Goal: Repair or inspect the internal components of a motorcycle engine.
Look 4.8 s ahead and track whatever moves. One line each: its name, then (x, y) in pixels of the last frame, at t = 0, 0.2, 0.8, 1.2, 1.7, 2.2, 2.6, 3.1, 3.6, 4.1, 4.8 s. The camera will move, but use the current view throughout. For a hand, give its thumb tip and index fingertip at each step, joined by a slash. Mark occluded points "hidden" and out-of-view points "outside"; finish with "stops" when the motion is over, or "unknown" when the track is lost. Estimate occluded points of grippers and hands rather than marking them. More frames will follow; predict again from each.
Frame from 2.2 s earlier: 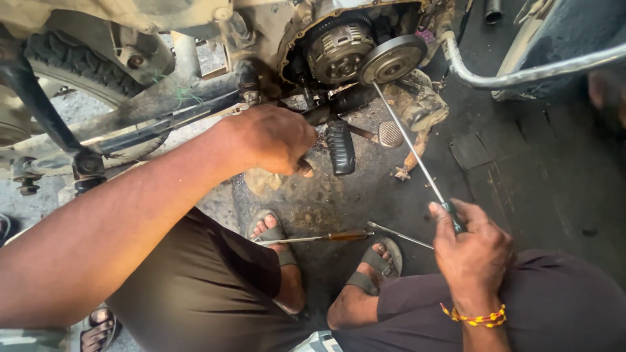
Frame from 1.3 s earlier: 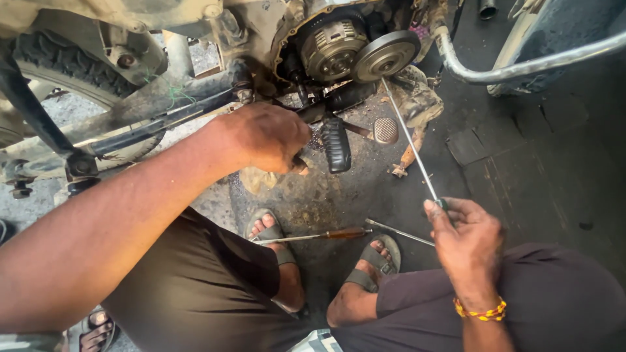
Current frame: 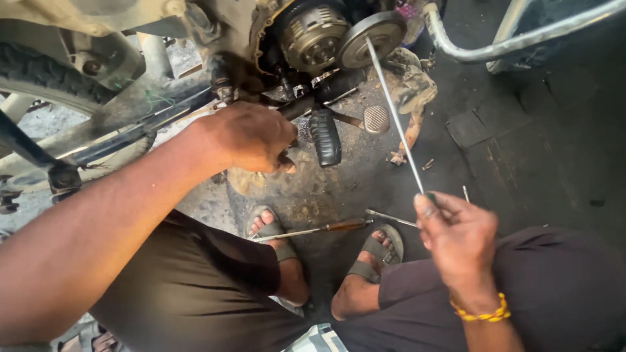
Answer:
long green-handled screwdriver: (404, 140) (425, 150) (402, 156) (402, 156) (394, 150) (415, 146) (397, 152) (417, 145) (396, 152) (418, 135) (400, 153)
left hand: (273, 162)/(275, 145) (281, 167)/(274, 147) (292, 174)/(268, 149) (293, 172)/(270, 147) (291, 171)/(267, 146) (288, 166)/(270, 144) (283, 163)/(270, 144) (286, 163)/(272, 142) (285, 162)/(268, 142) (272, 159)/(273, 140) (286, 165)/(274, 140)
right hand: (424, 197)/(422, 197) (448, 186)/(425, 194) (425, 198)/(425, 199) (415, 198)/(428, 192) (421, 195)/(420, 197) (424, 193)/(441, 185) (421, 194)/(419, 195) (421, 191)/(434, 183) (424, 192)/(414, 197) (420, 195)/(437, 192) (417, 193)/(415, 199)

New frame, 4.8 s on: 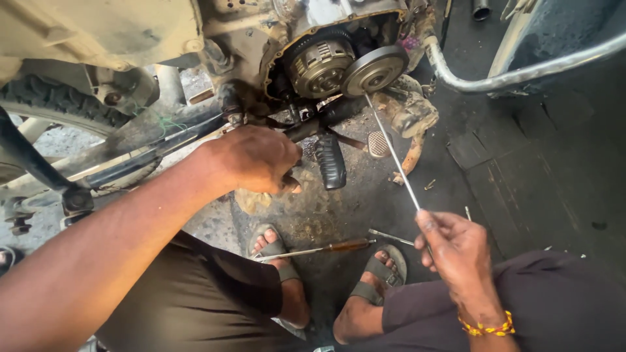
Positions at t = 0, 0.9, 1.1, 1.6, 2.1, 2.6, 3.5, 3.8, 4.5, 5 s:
long green-handled screwdriver: (403, 176) (429, 169) (425, 165) (406, 181) (408, 179) (422, 178) (432, 170) (414, 177) (400, 173) (401, 168)
left hand: (293, 188)/(281, 164) (285, 184)/(281, 164) (286, 185)/(282, 163) (287, 186)/(281, 165) (282, 183)/(280, 167) (299, 193)/(283, 167) (280, 182)/(282, 166) (291, 185)/(284, 166) (278, 182)/(281, 165) (275, 183)/(281, 166)
right hand: (422, 216)/(419, 222) (453, 206)/(434, 222) (432, 213)/(437, 214) (426, 218)/(415, 224) (427, 215)/(426, 213) (426, 216)/(435, 210) (442, 212)/(440, 209) (435, 210)/(426, 218) (414, 225)/(423, 216) (427, 216)/(424, 217)

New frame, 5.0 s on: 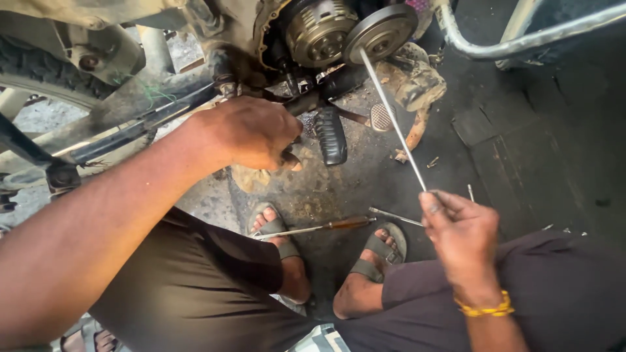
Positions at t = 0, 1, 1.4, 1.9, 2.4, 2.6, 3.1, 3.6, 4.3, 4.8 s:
long green-handled screwdriver: (405, 145) (417, 143) (417, 154) (426, 146) (423, 149) (412, 153) (417, 158) (434, 153) (440, 138) (407, 148)
right hand: (431, 195)/(427, 196) (441, 191)/(431, 193) (426, 195)/(443, 189) (454, 189)/(427, 192) (434, 188)/(436, 186) (414, 196)/(416, 190) (436, 209)/(415, 191) (447, 205)/(436, 190) (459, 180)/(453, 182) (417, 202)/(438, 186)

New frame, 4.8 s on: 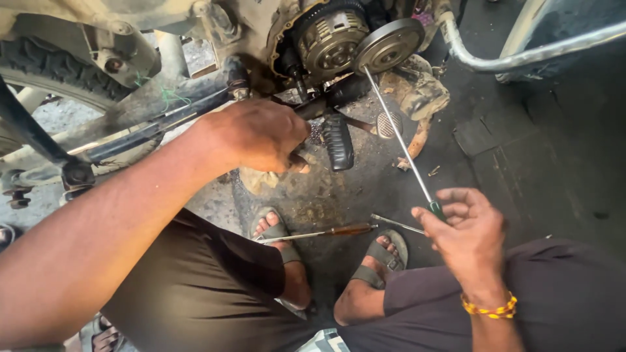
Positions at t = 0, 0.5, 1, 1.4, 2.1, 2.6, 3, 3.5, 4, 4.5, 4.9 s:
long green-handled screwdriver: (408, 156) (408, 155) (408, 154) (414, 143) (420, 144) (420, 166) (419, 153) (417, 156) (433, 152) (410, 157) (437, 154)
right hand: (417, 209)/(438, 194) (430, 201)/(435, 197) (424, 203)/(441, 195) (436, 198)/(435, 203) (429, 200)/(441, 201) (441, 196)/(437, 197) (446, 196)/(435, 202) (432, 198)/(446, 199) (460, 184)/(434, 200) (434, 197)/(436, 201) (455, 186)/(434, 196)

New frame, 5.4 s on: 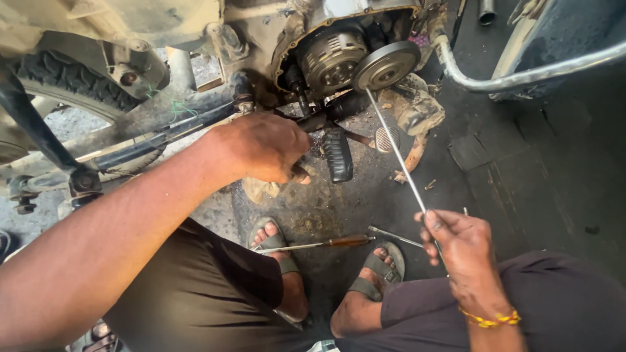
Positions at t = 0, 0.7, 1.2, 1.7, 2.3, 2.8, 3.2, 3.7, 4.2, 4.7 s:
long green-handled screwdriver: (407, 176) (429, 169) (413, 177) (428, 168) (412, 171) (408, 176) (418, 180) (416, 162) (434, 159) (407, 180)
left hand: (288, 172)/(287, 152) (291, 176)/(288, 154) (283, 170)/(288, 150) (295, 176)/(285, 151) (301, 181)/(287, 151) (300, 183)/(288, 155) (300, 181)/(287, 151) (297, 179)/(286, 151) (296, 179)/(287, 153) (301, 184)/(287, 154)
right hand: (431, 214)/(421, 217) (445, 209)/(438, 214) (419, 219)/(431, 216) (449, 206)/(425, 216) (433, 212)/(436, 212) (425, 216)/(435, 213) (433, 209)/(429, 208) (434, 210)/(433, 210) (445, 215)/(467, 213) (423, 212)/(418, 216)

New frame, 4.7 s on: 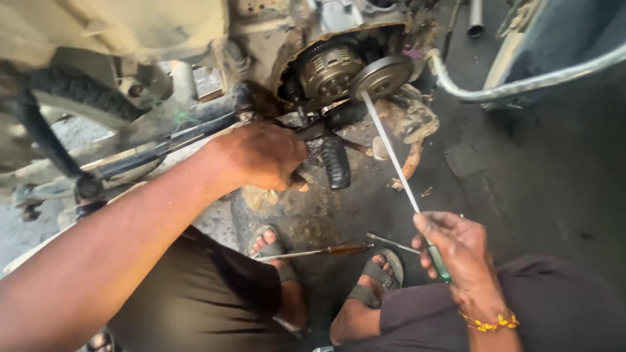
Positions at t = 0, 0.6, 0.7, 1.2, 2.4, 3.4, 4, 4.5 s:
long green-handled screwdriver: (406, 186) (446, 167) (441, 172) (433, 178) (408, 180) (408, 176) (404, 182) (404, 180)
left hand: (302, 191)/(288, 162) (289, 179)/(290, 156) (289, 179)/(290, 154) (298, 184)/(292, 158) (294, 185)/(287, 160) (300, 186)/(285, 159) (299, 186)/(284, 158) (291, 182)/(285, 160)
right hand: (422, 216)/(418, 221) (462, 209)/(479, 215) (458, 210)/(472, 215) (434, 222)/(441, 212) (425, 222)/(433, 220) (430, 215)/(434, 217) (418, 216)/(425, 213) (422, 219)/(426, 218)

